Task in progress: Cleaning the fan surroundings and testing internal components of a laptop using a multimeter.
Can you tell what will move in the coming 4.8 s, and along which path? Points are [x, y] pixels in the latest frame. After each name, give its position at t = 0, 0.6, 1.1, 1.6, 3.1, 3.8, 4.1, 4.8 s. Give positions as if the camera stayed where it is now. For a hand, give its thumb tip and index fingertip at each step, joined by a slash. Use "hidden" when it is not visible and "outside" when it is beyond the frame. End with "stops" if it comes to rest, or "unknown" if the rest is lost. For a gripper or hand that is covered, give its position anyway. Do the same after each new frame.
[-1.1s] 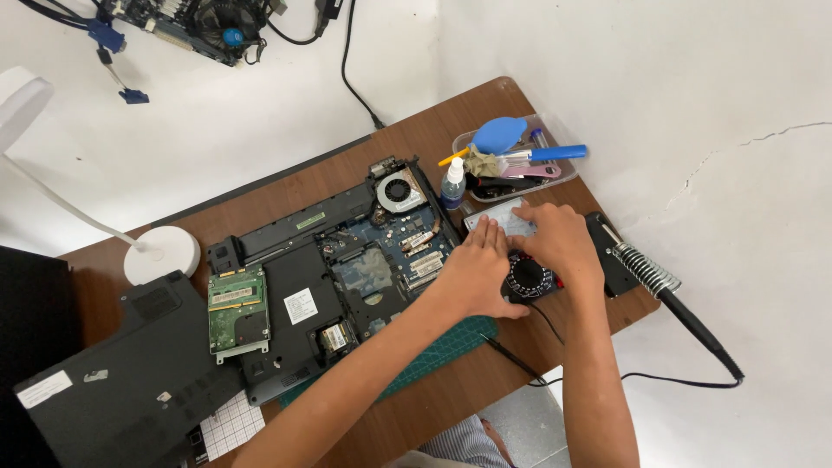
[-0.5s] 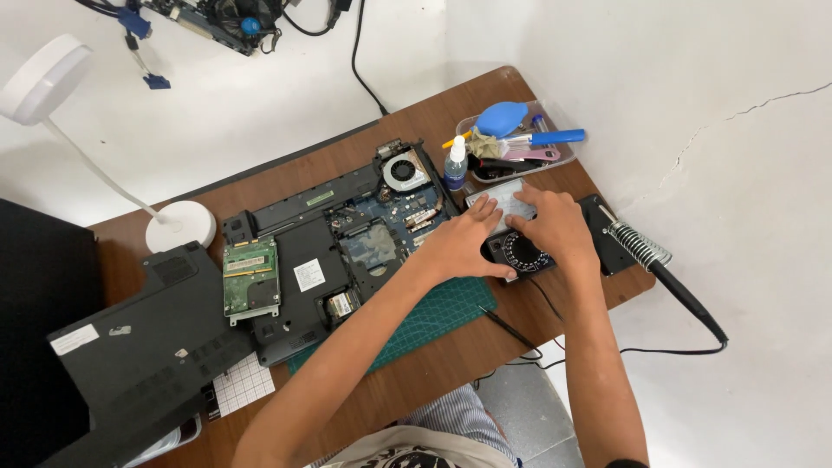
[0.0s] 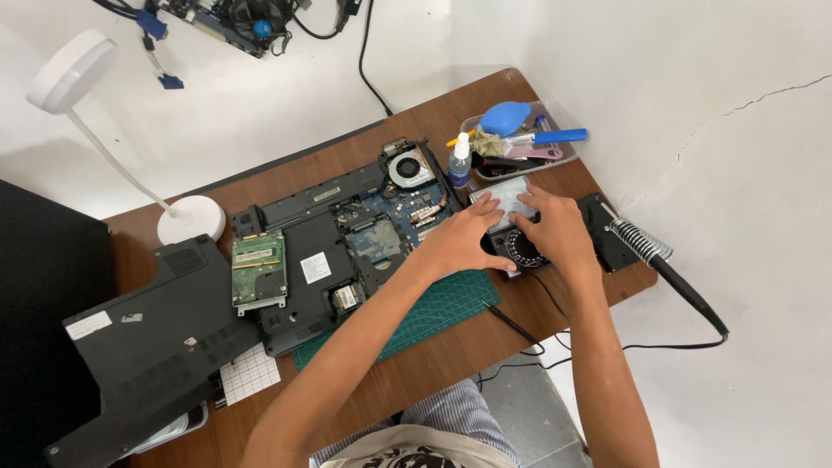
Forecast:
left hand: [518, 272]/[502, 213] [516, 272]/[500, 214] [514, 257]/[515, 224] [507, 301]/[499, 288] [519, 310]/[502, 300] [499, 324]/[491, 318] [494, 316]/[487, 318] [494, 313]/[490, 315]
right hand: [518, 217]/[519, 197] [516, 215]/[518, 197] [541, 205]/[545, 194] [571, 226]/[569, 225] [597, 242]/[599, 258] [594, 239]/[591, 248] [592, 243]/[591, 247] [589, 255]/[593, 254]

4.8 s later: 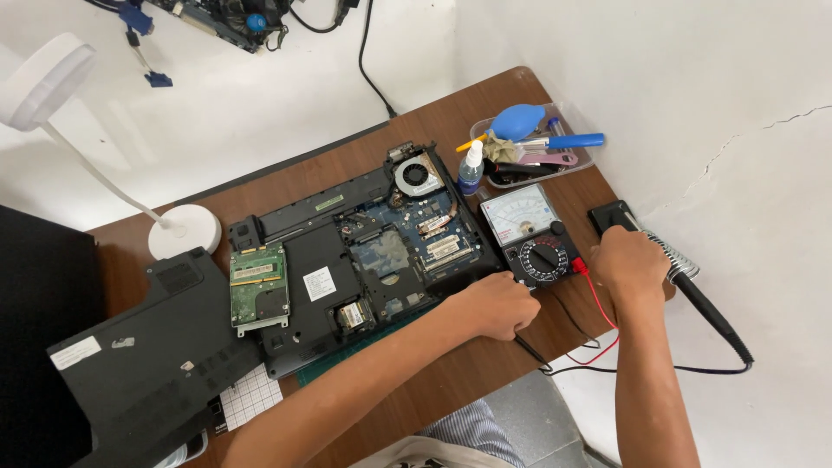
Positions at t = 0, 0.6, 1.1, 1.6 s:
black multimeter probe: [524, 344] [525, 344] [523, 335] [472, 229]
red multimeter probe: hidden [607, 290] [609, 297] [543, 209]
left hand: [508, 328]/[504, 331] [508, 323]/[503, 330] [507, 319]/[503, 322] [469, 245]/[462, 244]
right hand: [607, 268]/[610, 267] [605, 286]/[616, 272] [605, 273]/[609, 268] [530, 206]/[519, 190]

